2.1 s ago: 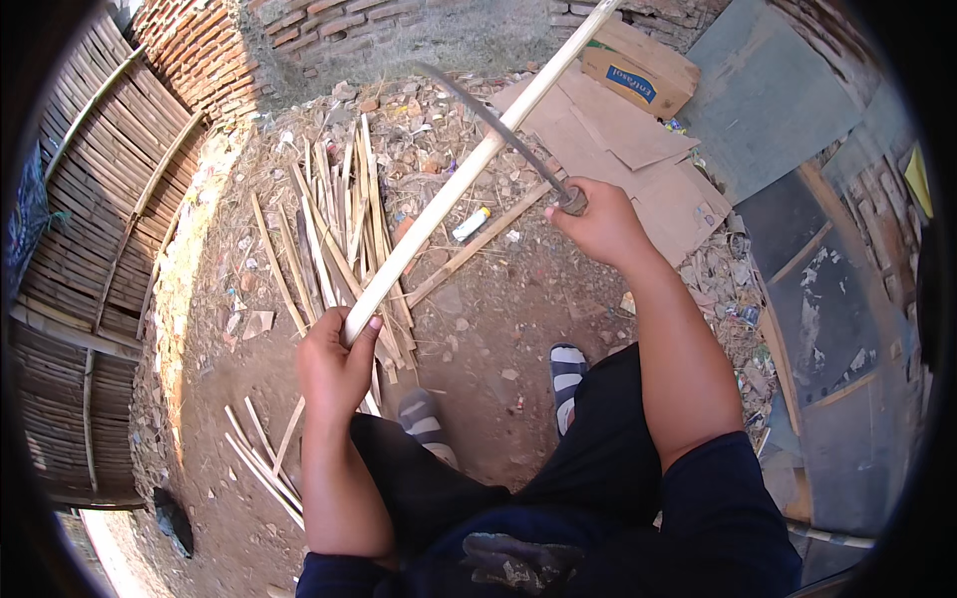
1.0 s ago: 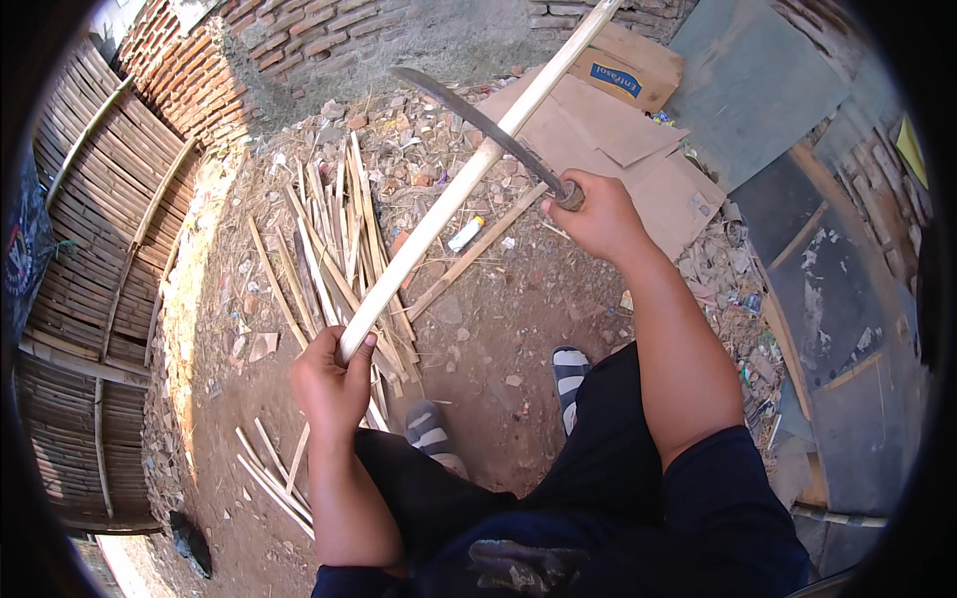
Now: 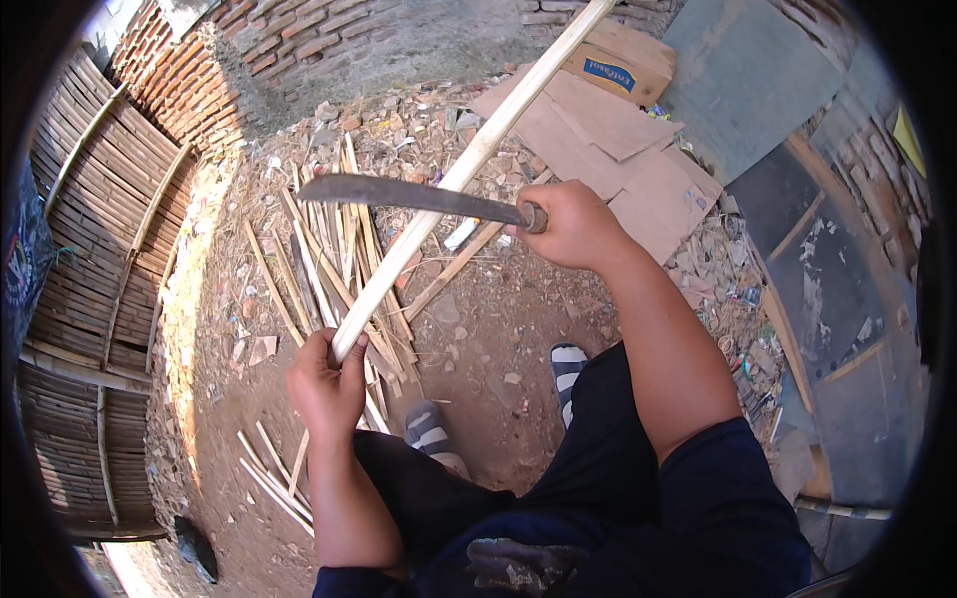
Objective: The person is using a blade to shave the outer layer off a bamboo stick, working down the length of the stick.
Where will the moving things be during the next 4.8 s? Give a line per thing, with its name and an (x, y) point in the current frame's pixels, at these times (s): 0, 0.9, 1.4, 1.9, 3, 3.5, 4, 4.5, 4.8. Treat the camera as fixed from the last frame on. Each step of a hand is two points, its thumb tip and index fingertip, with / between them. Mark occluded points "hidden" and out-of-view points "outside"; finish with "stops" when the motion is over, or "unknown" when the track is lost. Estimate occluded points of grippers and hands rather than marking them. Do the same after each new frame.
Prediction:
machete with wooden handle: (437, 200) (413, 226) (411, 229) (470, 152) (384, 217) (405, 289) (453, 226) (416, 281) (449, 231)
long split bamboo stick: (464, 172) (384, 276) (390, 284) (405, 247) (314, 218) (319, 360) (408, 335) (390, 366) (409, 372)
left hand: (360, 337)/(341, 344) (379, 319)/(416, 349) (387, 322)/(419, 347) (444, 329)/(459, 338) (321, 321)/(291, 300) (148, 392)/(101, 358) (336, 510)/(315, 527) (383, 555)/(373, 570) (380, 555)/(363, 565)
right hand: (520, 234)/(524, 214) (492, 259)/(500, 232) (490, 267)/(506, 250) (450, 234)/(450, 217) (424, 304)/(429, 268) (502, 319)/(490, 281) (546, 253)/(546, 220) (491, 290)/(492, 256) (516, 258)/(524, 231)

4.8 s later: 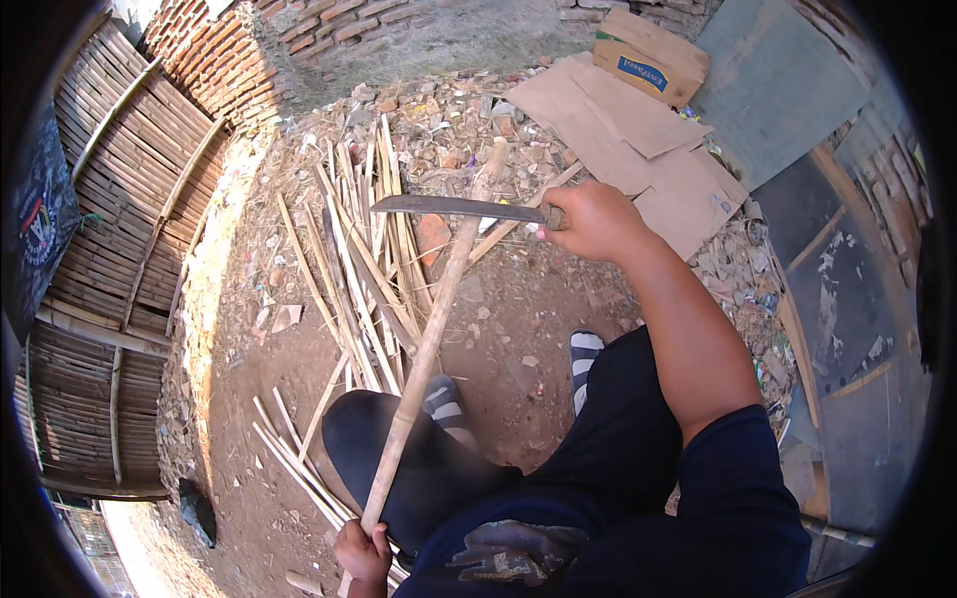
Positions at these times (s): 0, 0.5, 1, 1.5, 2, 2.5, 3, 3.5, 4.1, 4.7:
machete with wooden handle: (478, 208) (495, 179) (487, 202) (473, 230) (472, 216) (446, 292) (476, 242) (530, 153) (547, 167) (559, 156)
right hand: (540, 237)/(549, 212) (560, 225)/(568, 199) (557, 240)/(563, 213) (548, 247)/(553, 221) (547, 246)/(554, 222) (527, 271)/(535, 248) (546, 258)/(553, 231) (566, 202)/(579, 190) (585, 224)/(595, 213) (587, 216)/(595, 206)

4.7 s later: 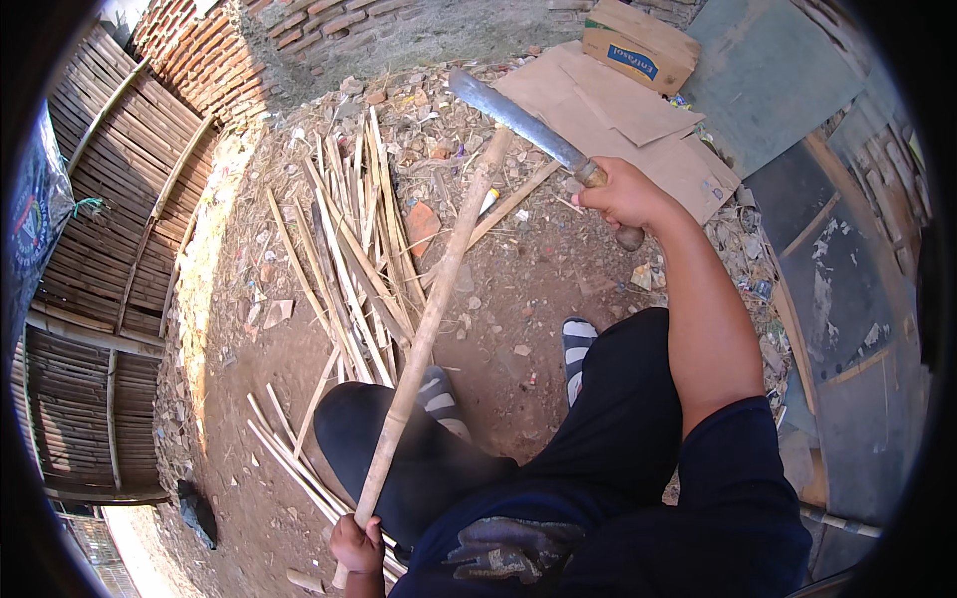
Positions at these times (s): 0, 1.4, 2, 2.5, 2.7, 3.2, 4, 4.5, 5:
machete with wooden handle: (546, 142) (524, 178) (532, 175) (535, 187) (531, 183) (529, 180) (524, 186) (530, 164) (553, 123)
right hand: (575, 201)/(584, 191) (570, 229)/(571, 212) (576, 227)/(578, 213) (577, 242)/(580, 224) (575, 239)/(578, 222) (571, 234)/(578, 220) (571, 235)/(566, 209) (573, 218)/(574, 198) (580, 195)/(584, 179)

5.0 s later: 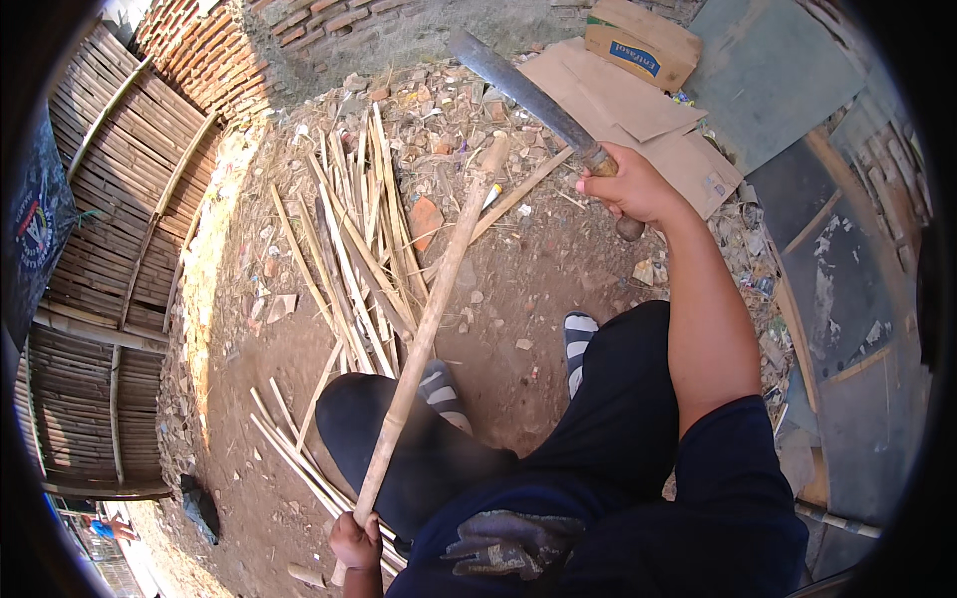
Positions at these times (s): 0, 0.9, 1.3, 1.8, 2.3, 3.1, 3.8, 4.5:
machete with wooden handle: (553, 118) (518, 166) (521, 165) (510, 175) (541, 118) (532, 120) (513, 172) (517, 179)
right hand: (580, 189)/(584, 173) (565, 208)/(569, 189) (565, 226)/(570, 210) (562, 218)/(559, 196) (573, 187)/(579, 169) (567, 195)/(574, 180) (556, 233)/(559, 216) (558, 238)/(564, 220)

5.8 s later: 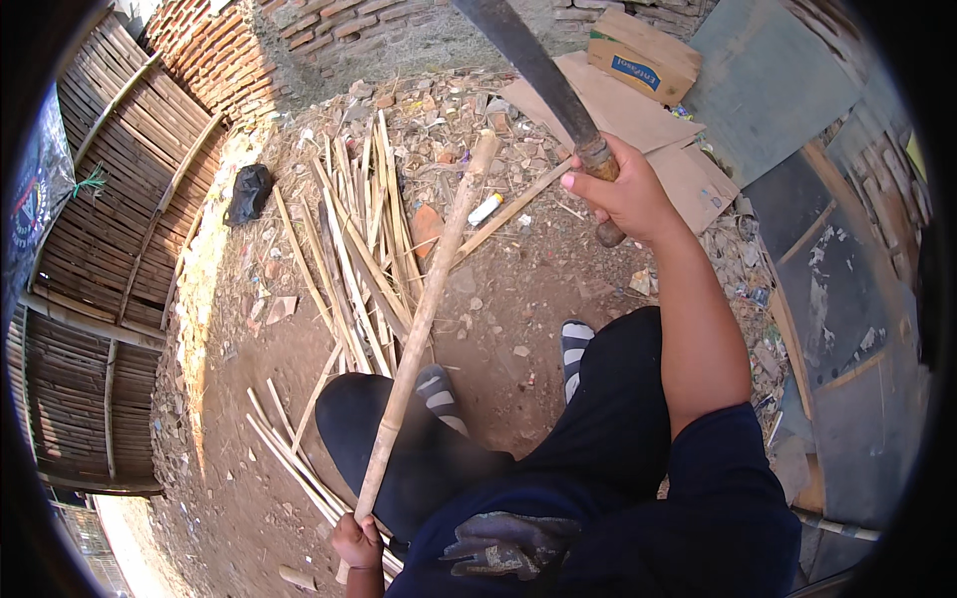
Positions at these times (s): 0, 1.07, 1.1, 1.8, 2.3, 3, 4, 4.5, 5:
machete with wooden handle: (556, 93) (464, 223) (470, 212) (435, 252) (441, 258) (572, 172) (455, 224) (494, 167) (443, 303)
right hand: (561, 183)/(572, 167) (542, 238)/(541, 206) (548, 234)/(548, 203) (530, 252)/(515, 223) (536, 242)/(521, 220) (594, 206)/(595, 188) (538, 235)/(533, 206) (553, 208)/(563, 182) (526, 292)/(516, 265)

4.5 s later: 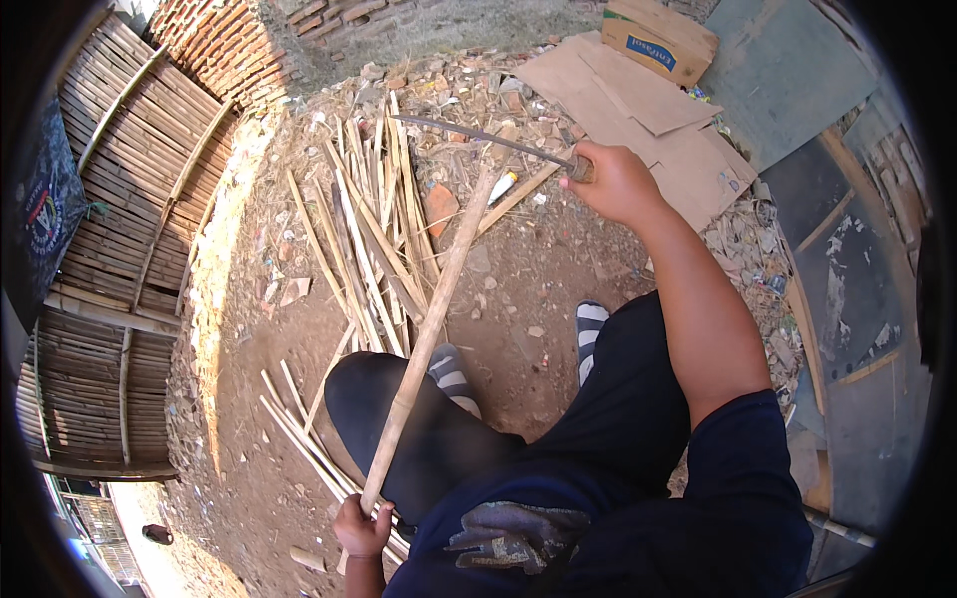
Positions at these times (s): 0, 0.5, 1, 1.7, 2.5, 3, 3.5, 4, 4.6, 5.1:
machete with wooden handle: (505, 144) (454, 282) (460, 286) (486, 163) (438, 269) (462, 192) (493, 164) (452, 239) (441, 264) (429, 280)
long split bamboo stick: (431, 323) (443, 320) (436, 318) (420, 313) (427, 306) (425, 301) (424, 310) (414, 304) (413, 306) (406, 302)
left hand: (386, 500)/(367, 504) (385, 493)/(385, 506) (372, 488)/(386, 503) (371, 484)/(386, 500) (368, 484)/(388, 502) (370, 482)/(387, 500) (372, 480)/(387, 501) (372, 479)/(383, 498) stops
right hand: (566, 185)/(576, 159) (538, 271)/(529, 243) (544, 286)/(543, 253) (542, 216)/(545, 189) (520, 276)/(516, 243) (535, 236)/(536, 206) (550, 213)/(554, 186) (526, 268)/(522, 238) (514, 274)/(508, 253) (508, 275)/(504, 258)

